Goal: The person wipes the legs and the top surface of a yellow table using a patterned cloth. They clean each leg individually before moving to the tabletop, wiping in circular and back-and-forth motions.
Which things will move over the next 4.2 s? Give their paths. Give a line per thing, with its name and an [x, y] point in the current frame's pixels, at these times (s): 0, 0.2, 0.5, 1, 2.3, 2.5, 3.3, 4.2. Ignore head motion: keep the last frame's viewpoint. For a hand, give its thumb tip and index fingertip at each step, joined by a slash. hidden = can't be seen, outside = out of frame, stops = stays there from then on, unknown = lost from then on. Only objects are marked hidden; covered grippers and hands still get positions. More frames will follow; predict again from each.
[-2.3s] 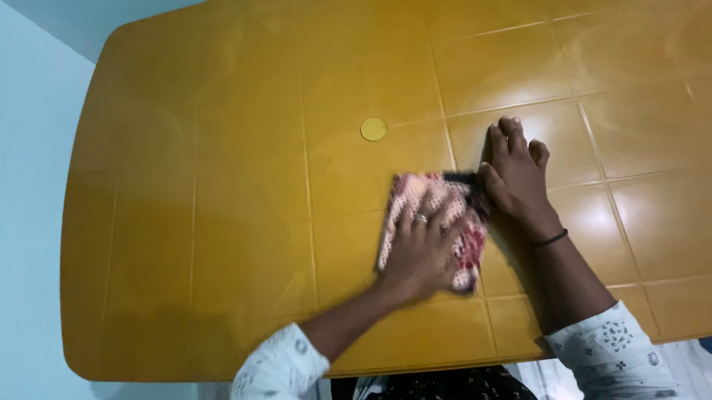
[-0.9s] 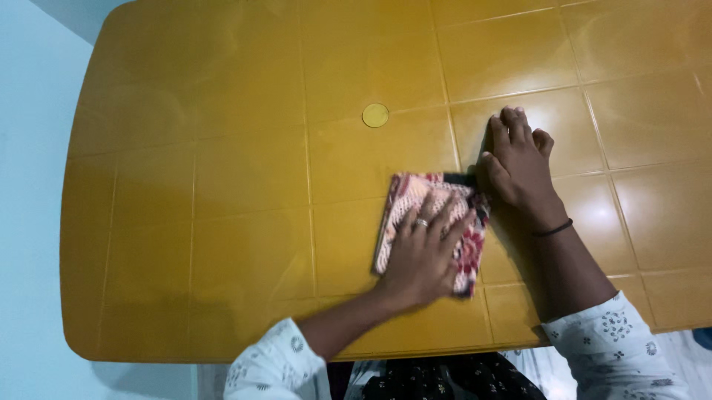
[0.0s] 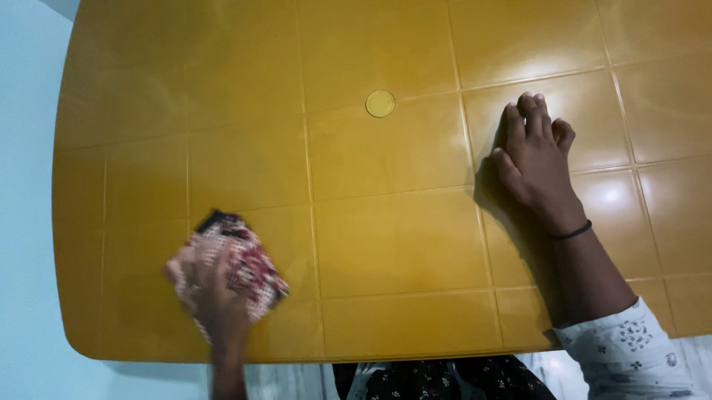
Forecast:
folded floral patterned cloth: [226, 273] [201, 238] [255, 177] [417, 164] [340, 267] [338, 267] [338, 268] [328, 267]
left hand: [261, 274]/[230, 245] [231, 227]/[204, 200] [287, 176]/[263, 136] [457, 183]/[455, 136] [355, 287]/[361, 243] [352, 287]/[359, 243] [355, 288]/[362, 244] [337, 290]/[352, 248]
right hand: [495, 157]/[513, 106] [493, 157]/[511, 107] [491, 155]/[513, 104] [491, 152]/[513, 104] [495, 151]/[511, 105] [499, 141]/[507, 105] stops

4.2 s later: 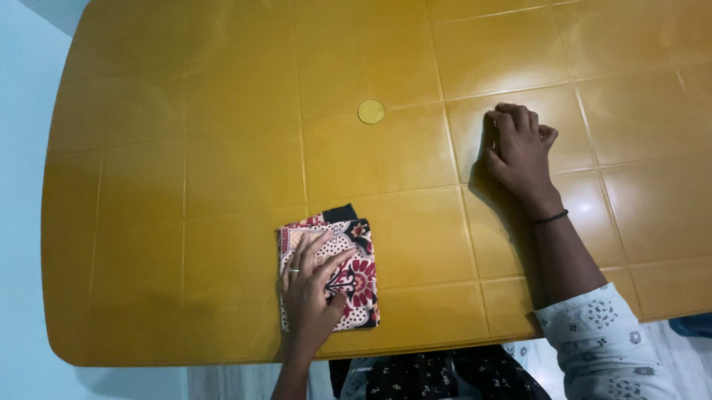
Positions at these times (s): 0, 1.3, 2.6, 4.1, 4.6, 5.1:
folded floral patterned cloth: [327, 272] [437, 217] [693, 120] [452, 245] [427, 122] [420, 64]
left hand: [336, 294]/[350, 253] [438, 232]/[466, 195] [353, 203]/[367, 160] stops
right hand: [489, 153]/[491, 115] [488, 160]/[494, 121] [659, 112]/[691, 91] [429, 270]/[434, 221] [406, 143]/[408, 98] [393, 80]/[405, 40]

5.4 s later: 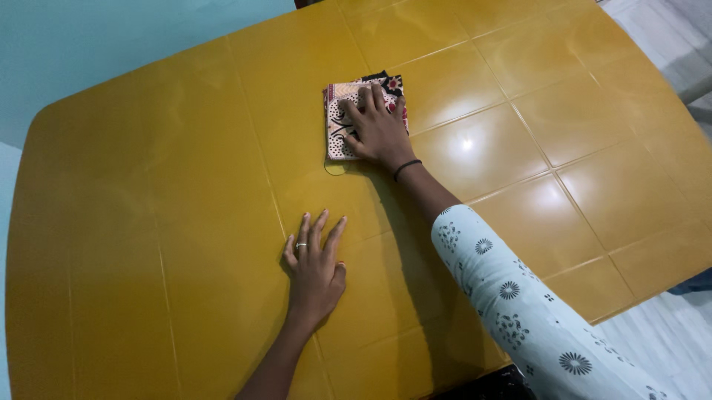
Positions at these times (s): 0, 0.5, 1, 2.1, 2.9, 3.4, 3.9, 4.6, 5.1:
folded floral patterned cloth: [366, 118] [363, 120] [369, 129] [427, 235] [416, 243] [493, 317] [432, 231] [622, 198] [418, 160]
right hand: [345, 136]/[348, 101] [347, 141]/[346, 107] [353, 149]/[354, 115] [444, 276]/[415, 232] [429, 235]/[422, 221] [538, 284]/[532, 286] [410, 220]/[397, 173] [586, 219]/[578, 178] [384, 179]/[378, 144]

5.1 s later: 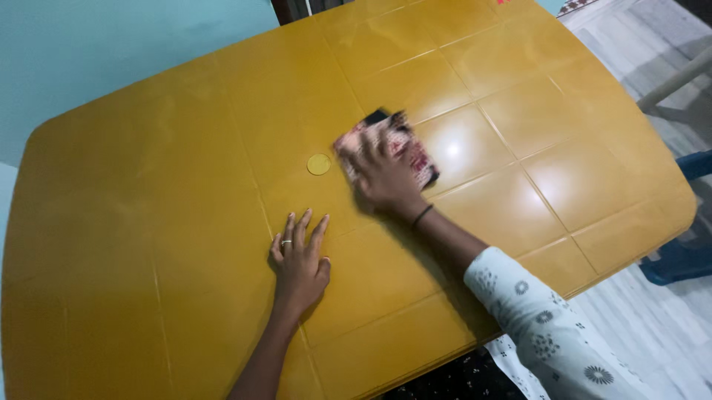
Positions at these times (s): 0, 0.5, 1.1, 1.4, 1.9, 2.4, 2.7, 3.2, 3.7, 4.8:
folded floral patterned cloth: [387, 159] [405, 260] [415, 283] [381, 223] [393, 146] [554, 137] [543, 201] [434, 258] [384, 217] [354, 166]
right hand: [357, 177]/[349, 146] [381, 297]/[358, 259] [394, 313]/[371, 271] [351, 245]/[336, 208] [368, 162]/[358, 131] [519, 139]/[527, 107] [502, 206]/[514, 168] [397, 287]/[396, 238] [352, 250]/[347, 203] [321, 190]/[324, 148]

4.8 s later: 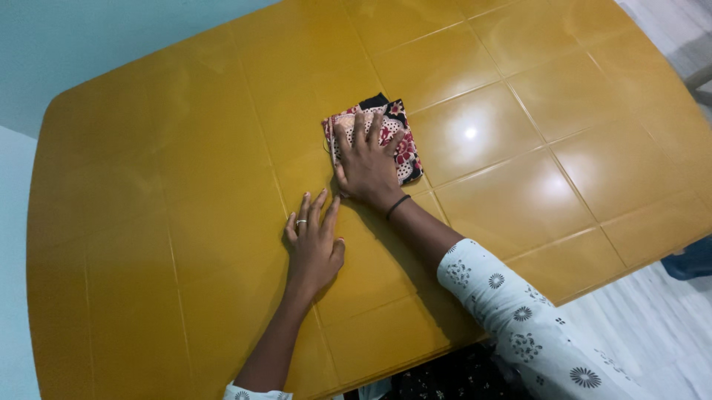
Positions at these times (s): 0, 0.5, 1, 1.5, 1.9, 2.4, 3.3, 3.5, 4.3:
folded floral patterned cloth: [373, 144] [400, 221] [462, 259] [618, 178] [549, 111] [421, 171] [425, 270] [410, 238] [436, 127]
right hand: [337, 168]/[342, 123] [365, 257]/[359, 209] [436, 290]/[418, 245] [572, 186]/[584, 145] [503, 104]/[519, 74] [387, 201]/[378, 157] [408, 315]/[384, 264] [390, 276]/[371, 232] [410, 152]/[406, 112]

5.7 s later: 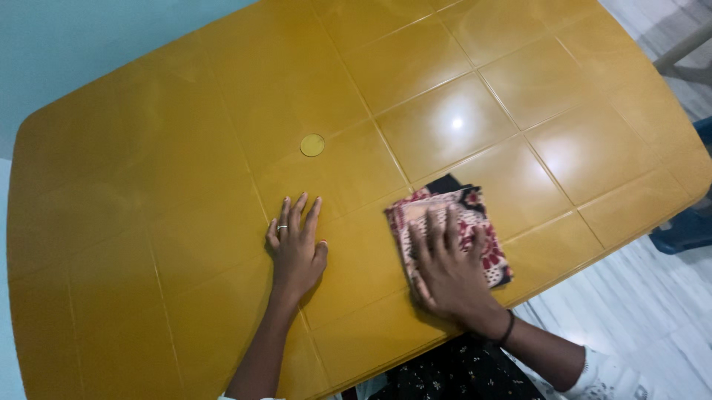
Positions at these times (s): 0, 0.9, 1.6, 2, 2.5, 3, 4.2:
folded floral patterned cloth: [449, 239] [377, 176] [360, 137] [371, 166] [402, 228] [414, 261] [347, 126]
right hand: [407, 274]/[415, 223] [349, 213]/[346, 166] [329, 164]/[336, 121] [343, 203]/[342, 159] [371, 268]/[368, 221] [393, 303]/[378, 250] [322, 149]/[321, 108]

